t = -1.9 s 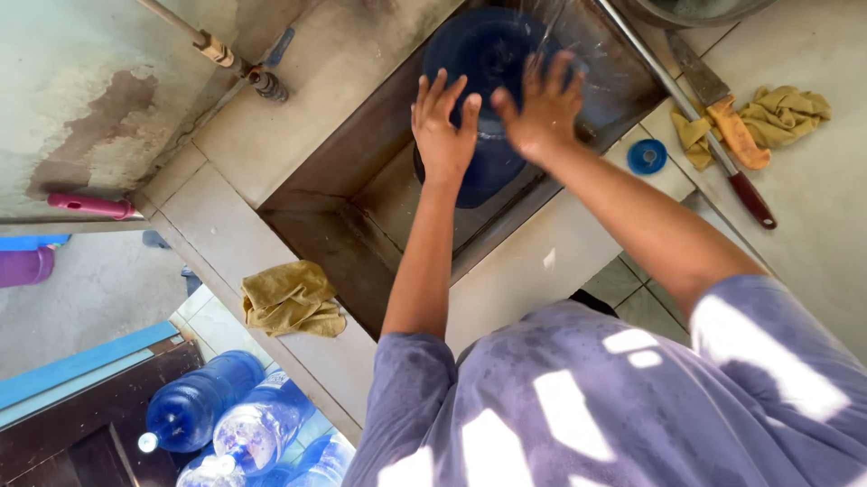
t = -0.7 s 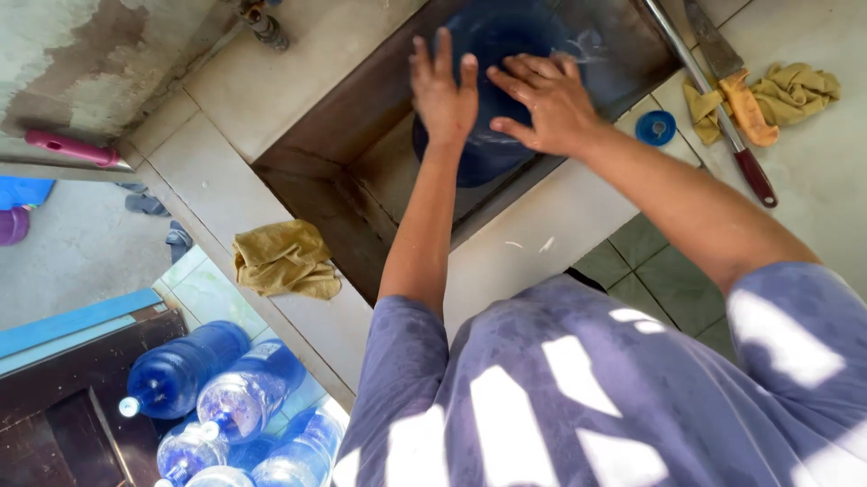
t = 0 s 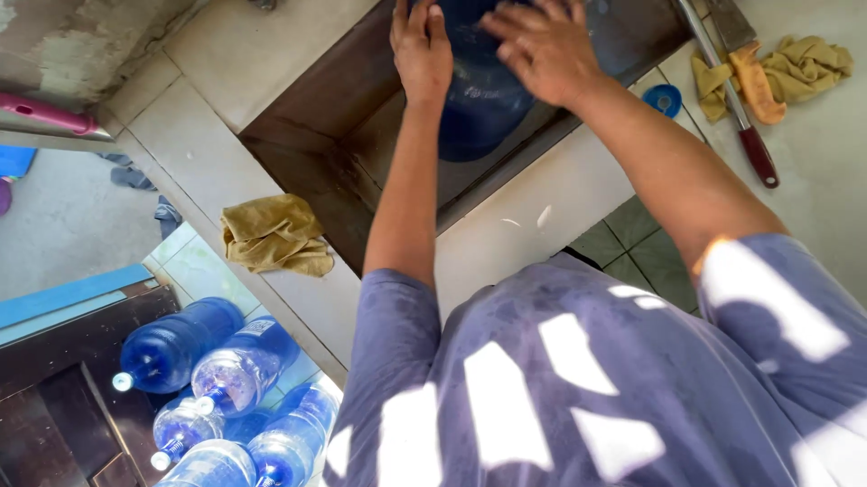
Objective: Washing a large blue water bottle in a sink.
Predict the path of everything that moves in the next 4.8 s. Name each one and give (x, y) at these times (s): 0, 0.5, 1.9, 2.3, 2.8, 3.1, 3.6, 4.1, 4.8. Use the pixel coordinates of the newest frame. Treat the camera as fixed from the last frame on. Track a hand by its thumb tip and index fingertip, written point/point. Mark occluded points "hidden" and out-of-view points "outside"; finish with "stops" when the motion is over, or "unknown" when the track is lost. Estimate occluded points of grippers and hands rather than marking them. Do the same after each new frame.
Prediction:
large blue water bottle: (488, 65) (511, 70) (478, 70) (474, 68) (476, 62) (482, 68) (489, 106) (496, 123) (501, 106)
left hand: (431, 20)/(430, 1) (539, 27)/outside (434, 5)/outside (438, 1)/outside (441, 1)/outside (431, 3)/outside (454, 53)/(448, 29) (480, 79)/(474, 52) (490, 72)/(479, 42)
right hand: (506, 48)/(496, 32) (522, 50)/(548, 0) (508, 22)/outside (504, 28)/outside (492, 26)/outside (492, 20)/outside (465, 47)/outside (532, 119)/(542, 111) (526, 89)/(540, 66)

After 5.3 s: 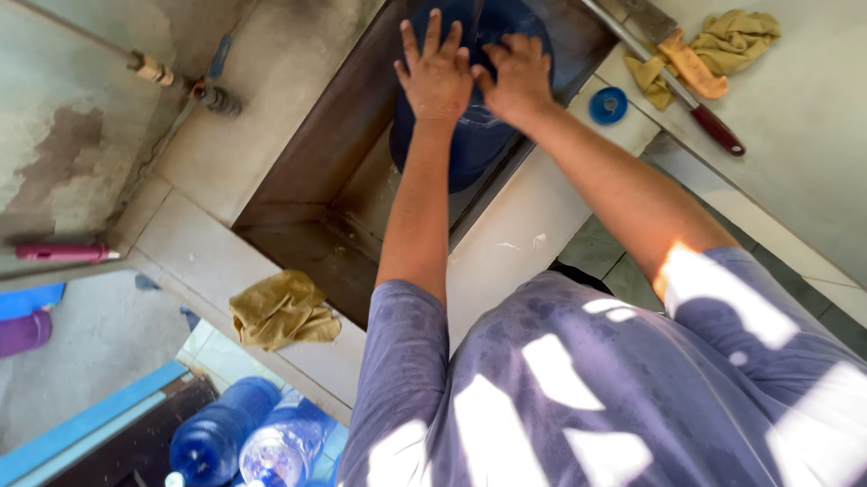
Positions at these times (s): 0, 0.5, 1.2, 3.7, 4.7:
large blue water bottle: (471, 89) (459, 75) (474, 69) hidden (424, 94)
left hand: (465, 52)/(454, 21) (464, 34)/(455, 4) (475, 32)/(473, 14) unknown

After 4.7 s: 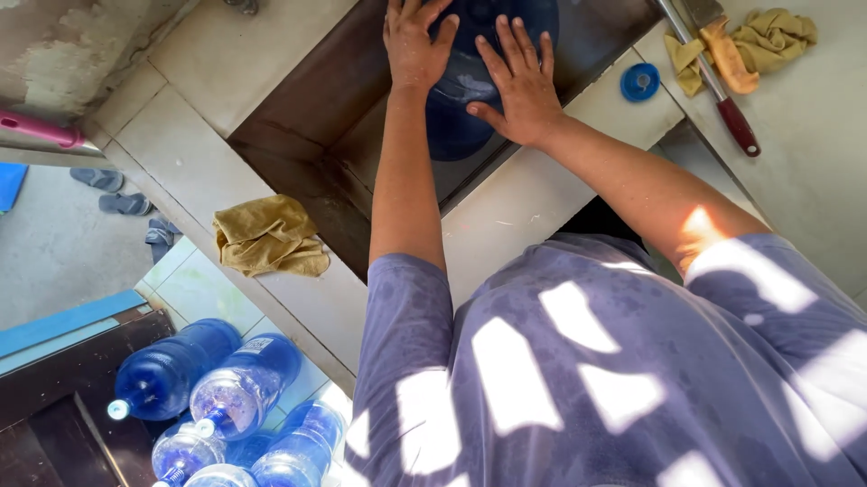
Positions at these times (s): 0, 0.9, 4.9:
large blue water bottle: (477, 65) (498, 64) outside
left hand: (453, 20)/(451, 2) (421, 38)/(411, 13) outside
right hand: (471, 108)/(483, 38) (480, 86)/(486, 21) unknown

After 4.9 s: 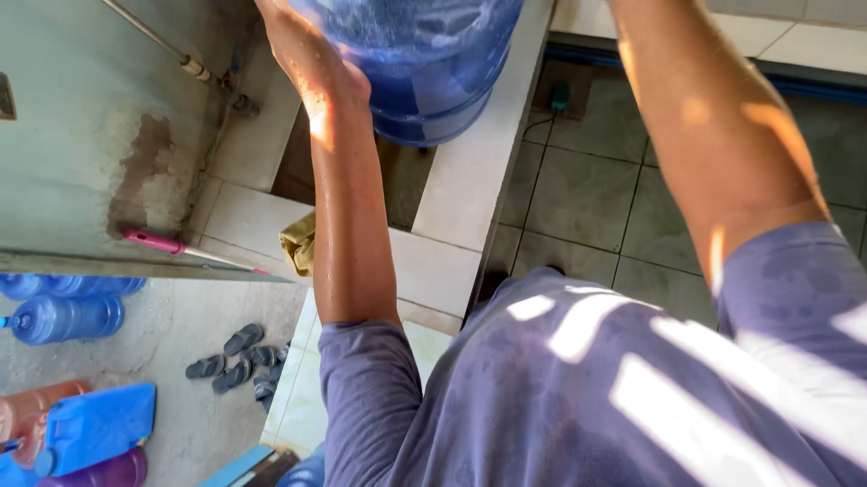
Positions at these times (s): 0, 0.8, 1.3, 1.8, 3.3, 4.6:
large blue water bottle: (413, 47) outside (437, 45) (447, 15) (442, 6) outside
left hand: outside (246, 43)/(253, 2) (318, 84)/(342, 45) (381, 74)/(398, 38) (387, 112)/(406, 67) (495, 78)/outside

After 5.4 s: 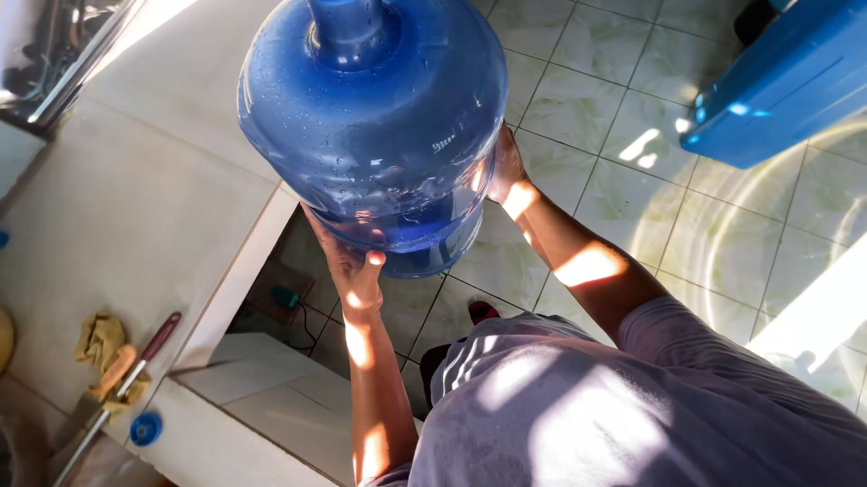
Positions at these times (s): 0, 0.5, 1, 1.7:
large blue water bottle: (382, 133) (407, 115) (424, 106) (390, 98)
left hand: (382, 258)/(307, 199) (389, 241)/(315, 173) (368, 205)/(316, 134) (346, 190)/(292, 125)
right hand: (492, 115)/(461, 121) (519, 113)/(481, 100) (528, 107)/(499, 96) (510, 105)/(467, 107)

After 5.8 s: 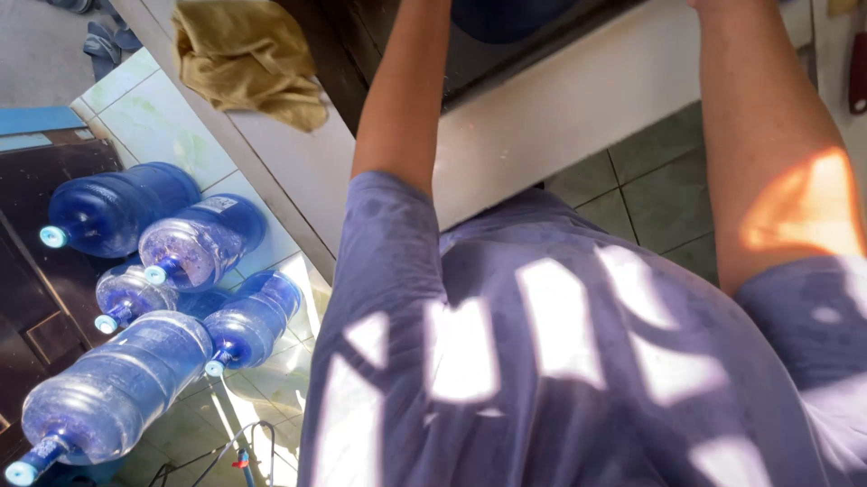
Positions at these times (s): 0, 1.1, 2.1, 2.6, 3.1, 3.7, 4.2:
large blue water bottle: (512, 14) outside outside outside outside outside outside
left hand: (327, 19)/(325, 27) outside outside outside outside outside outside

